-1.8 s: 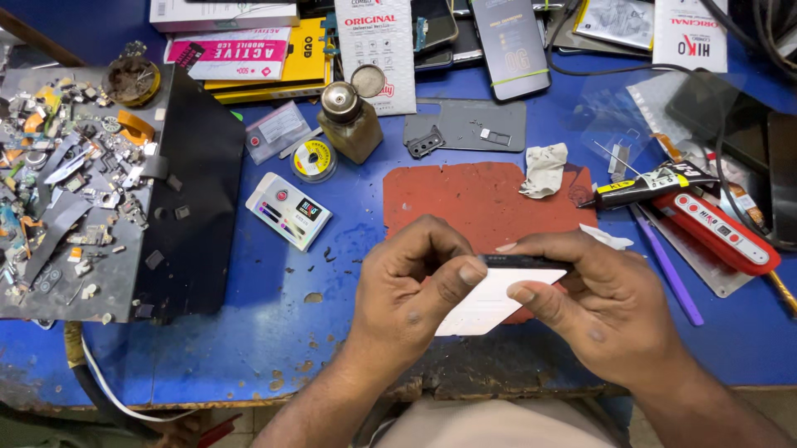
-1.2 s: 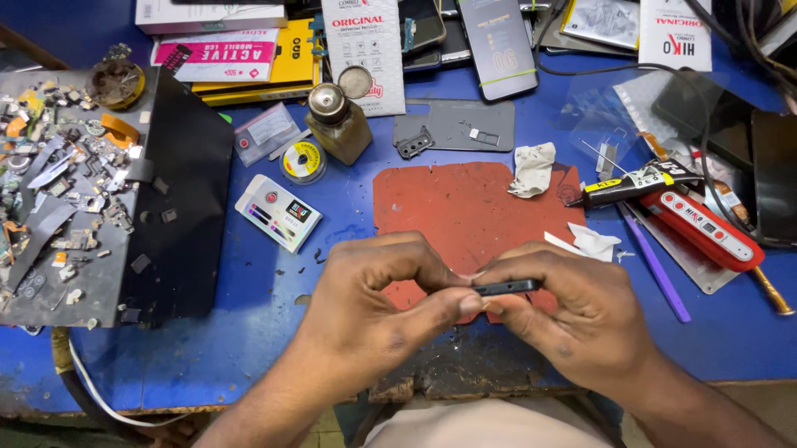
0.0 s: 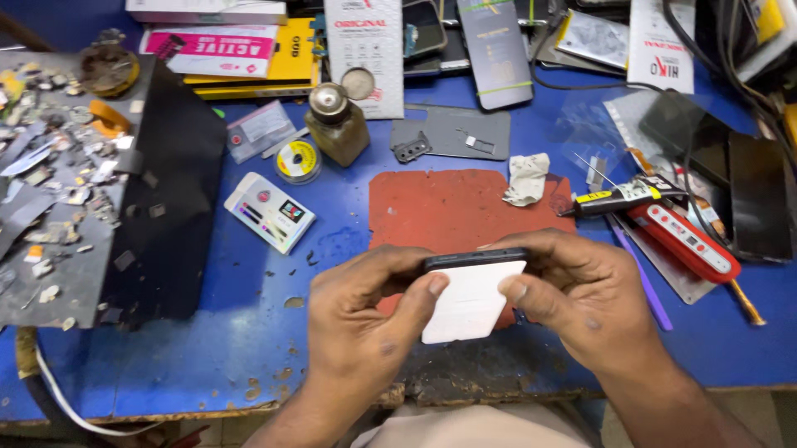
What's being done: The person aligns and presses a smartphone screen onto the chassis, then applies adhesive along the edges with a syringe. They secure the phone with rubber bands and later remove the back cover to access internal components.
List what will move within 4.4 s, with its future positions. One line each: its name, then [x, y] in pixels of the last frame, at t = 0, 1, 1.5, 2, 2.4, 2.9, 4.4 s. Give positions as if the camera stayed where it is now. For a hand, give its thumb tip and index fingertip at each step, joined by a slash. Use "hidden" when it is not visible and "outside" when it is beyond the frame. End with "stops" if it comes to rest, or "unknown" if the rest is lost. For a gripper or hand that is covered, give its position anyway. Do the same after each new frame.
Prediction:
black smartphone: [471, 294] [476, 289] [462, 233] [449, 264] [452, 269] [441, 276] [468, 280]
left hand: [439, 280]/[435, 265] [438, 270]/[439, 246] [387, 252]/[369, 217] [398, 256]/[383, 210] [359, 244]/[374, 212] [400, 300]/[349, 217] [361, 369]/[371, 351]
right hand: [508, 283]/[497, 254] [515, 262]/[503, 238] [519, 258]/[528, 215] [472, 328]/[470, 278] [478, 328]/[461, 278] [462, 336]/[451, 282] [533, 280]/[532, 234]

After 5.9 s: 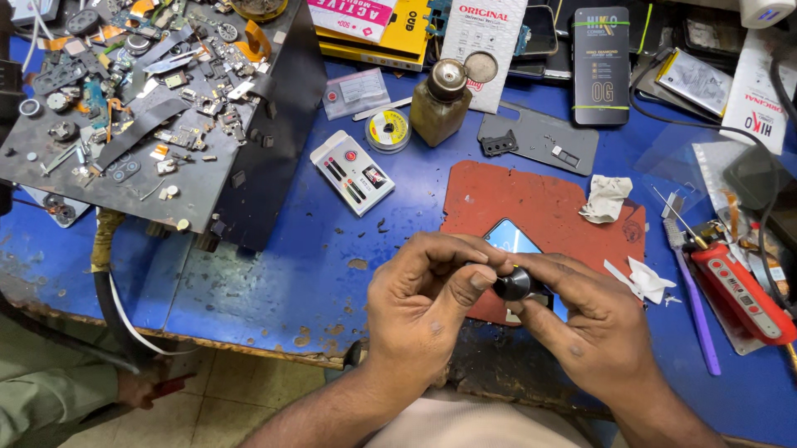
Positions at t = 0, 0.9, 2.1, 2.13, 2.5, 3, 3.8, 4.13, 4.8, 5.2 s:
black smartphone: [523, 259] [523, 259] [523, 259] [523, 259] [523, 259] [523, 259] [502, 261] [447, 310] [455, 300] [487, 287]
black adhesive tube with label: [513, 283] [338, 249] [291, 243] stops
left hand: [484, 274]/[478, 259] [344, 262]/[335, 220] [397, 334]/[410, 318] [400, 331]/[410, 318] [394, 327]/[412, 311] [388, 351]/[406, 326] [188, 379]/[157, 340] [419, 310]/[417, 288] [418, 312]/[425, 289] [465, 305]/[470, 287]
right hand: [518, 307]/[509, 259] [652, 273]/[664, 260] [580, 351]/[588, 343] [587, 355]/[596, 347] [565, 351]/[576, 344] [659, 426]/[654, 397] [501, 272]/[508, 216] [486, 345]/[504, 259] [519, 310]/[508, 286] [513, 292]/[511, 262]

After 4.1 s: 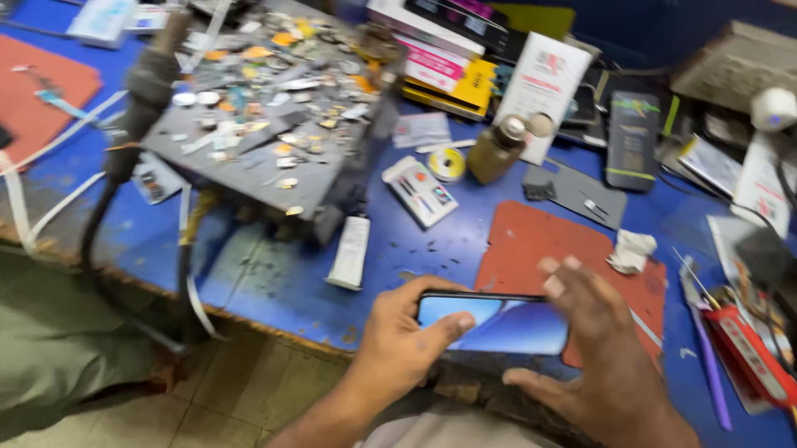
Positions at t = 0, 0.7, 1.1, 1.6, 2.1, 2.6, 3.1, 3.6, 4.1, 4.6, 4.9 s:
black smartphone: [493, 325] [496, 320] [528, 311] [547, 305] [535, 302] [538, 323] [532, 321] [555, 327] [585, 321] [558, 341] [537, 329]
left hand: [472, 319]/[469, 301] [465, 324]/[473, 304] [510, 323]/[515, 307] [536, 306]/[541, 281] [522, 280]/[526, 262] [515, 296]/[494, 309] [515, 237]/[506, 251] [519, 306]/[517, 289] [499, 307]/[511, 297] [538, 331]/[489, 331] [558, 240]/[547, 247]
right hand: [525, 362]/[555, 283] [558, 334]/[550, 312] [556, 317]/[555, 290] [572, 324]/[567, 298] [545, 317]/[541, 282] [548, 341]/[550, 275] [547, 345]/[540, 289] [563, 334]/[578, 283] [596, 335]/[618, 316] [566, 356]/[576, 326] [555, 339]/[565, 305]

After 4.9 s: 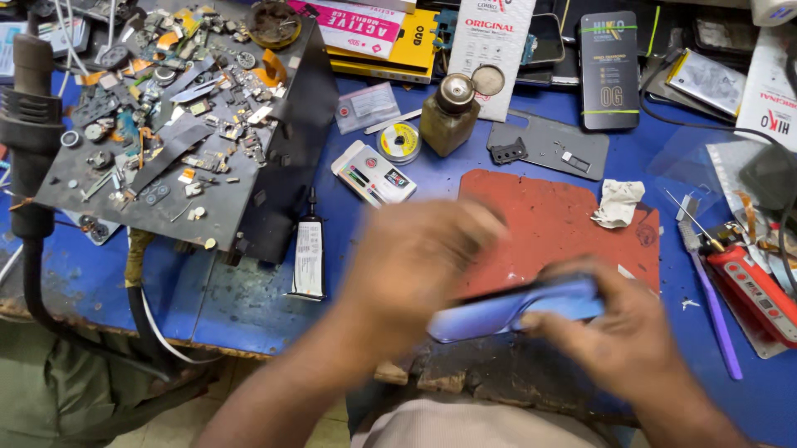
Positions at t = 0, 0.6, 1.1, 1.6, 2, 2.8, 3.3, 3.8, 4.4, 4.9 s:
black smartphone: [517, 309] [536, 284] [526, 291] [521, 290] [533, 280] [302, 385] [235, 403] [389, 331] [428, 267] [413, 294]
lime green rubber band: hidden hidden hidden hidden hidden hidden [349, 277] [466, 263] [432, 262] [409, 276]
left hand: [491, 238]/[486, 243] [456, 306]/[450, 262] [438, 259]/[442, 276] [442, 259]/[449, 264] [462, 299]/[457, 246] [317, 378]/[337, 341] [238, 387]/[250, 344] [399, 320]/[406, 274] [444, 291]/[381, 215] [405, 303]/[422, 231]
right hand: [534, 318]/[541, 280] [569, 286]/[575, 243] [555, 292]/[562, 254] [550, 290]/[553, 254] [563, 280]/[569, 241] [378, 316]/[370, 295] [364, 282]/[360, 273] [463, 262]/[448, 255] [453, 291]/[451, 237] [469, 289]/[463, 271]

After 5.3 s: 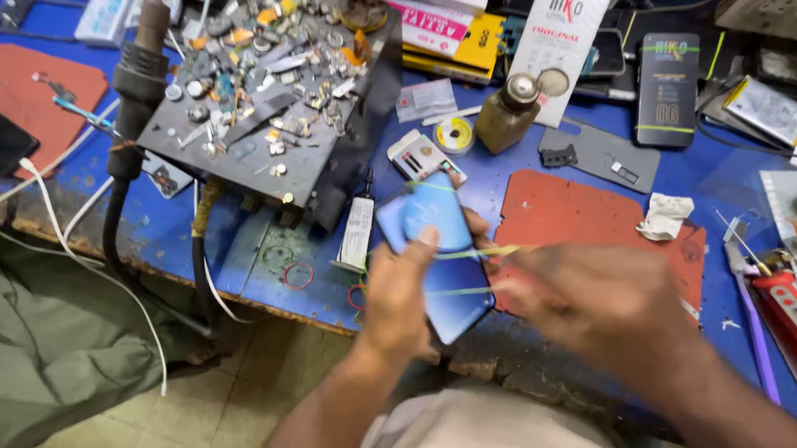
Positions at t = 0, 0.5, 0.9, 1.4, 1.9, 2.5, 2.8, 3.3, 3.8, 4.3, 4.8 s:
black smartphone: [438, 256] [435, 232] [422, 247] [433, 267] [317, 321] [230, 381] [328, 372] [471, 287] [562, 291] [504, 245] [478, 256]
lime green rubber band: [473, 253] [437, 235] [453, 274] [443, 293] [323, 346] [252, 397] [337, 396] [454, 312] [564, 270] [480, 204] [488, 281]
red rubber band: [298, 275] [298, 275] [298, 275] [298, 275] [322, 281] [356, 290] [377, 296] [572, 277] [561, 272] [511, 242] [583, 239]
left hand: [430, 234]/[451, 193] [485, 238]/[432, 191] [416, 243]/[459, 240] [411, 255]/[458, 202] [278, 330]/[285, 266] [214, 365]/[238, 309] [325, 361]/[341, 293] [483, 303]/[480, 241] [578, 313]/[563, 204] [517, 236]/[487, 176] [480, 232]/[488, 199]
right hand: [499, 289]/[509, 262] [478, 291]/[493, 280] [516, 331]/[522, 316] [504, 357]/[515, 336] [399, 327]/[390, 304] [319, 282]/[320, 272] [386, 295]/[390, 285] [563, 299]/[562, 275] [580, 284]/[577, 254] [519, 314]/[539, 289] [634, 253]/[651, 260]

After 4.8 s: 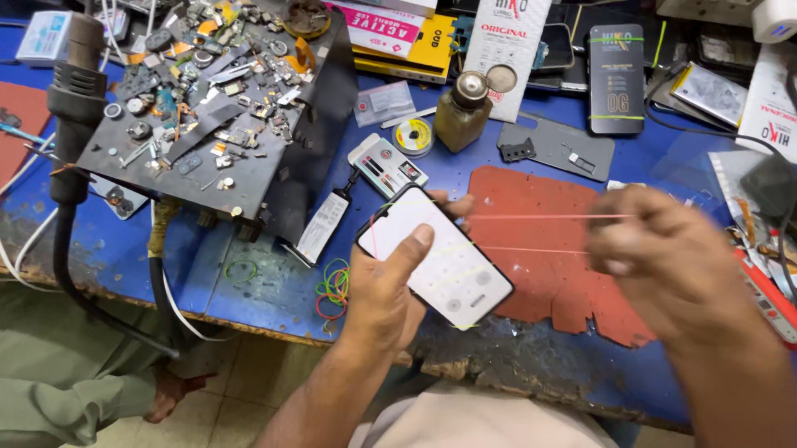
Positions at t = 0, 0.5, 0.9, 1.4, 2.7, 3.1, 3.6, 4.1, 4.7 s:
black smartphone: [435, 256] [470, 249] [419, 247] [400, 262] [419, 265] [433, 277] [389, 263] [410, 333] [155, 419]
lime green rubber band: [446, 280] [470, 251] [419, 237] [387, 245] [420, 277] [432, 280] [406, 285] [409, 325] [153, 408]
red rubber band: [536, 231] [477, 249] [516, 247] [433, 281] [418, 251] [437, 262] hidden hidden hidden
left hand: [433, 232]/[442, 199] [464, 288]/[458, 207] [441, 245]/[446, 204] [411, 250]/[401, 201] [401, 281]/[399, 208] [416, 288]/[428, 210] [353, 243]/[360, 197] [376, 334]/[421, 262] outside/[162, 317]
right hand: [586, 242]/[603, 247] [517, 309]/[523, 277] [567, 285]/[581, 281] [474, 376]/[450, 345] [435, 335]/[441, 283] [452, 301]/[455, 292] [463, 376]/[466, 362] [488, 258]/[485, 241] [256, 305]/[256, 285]

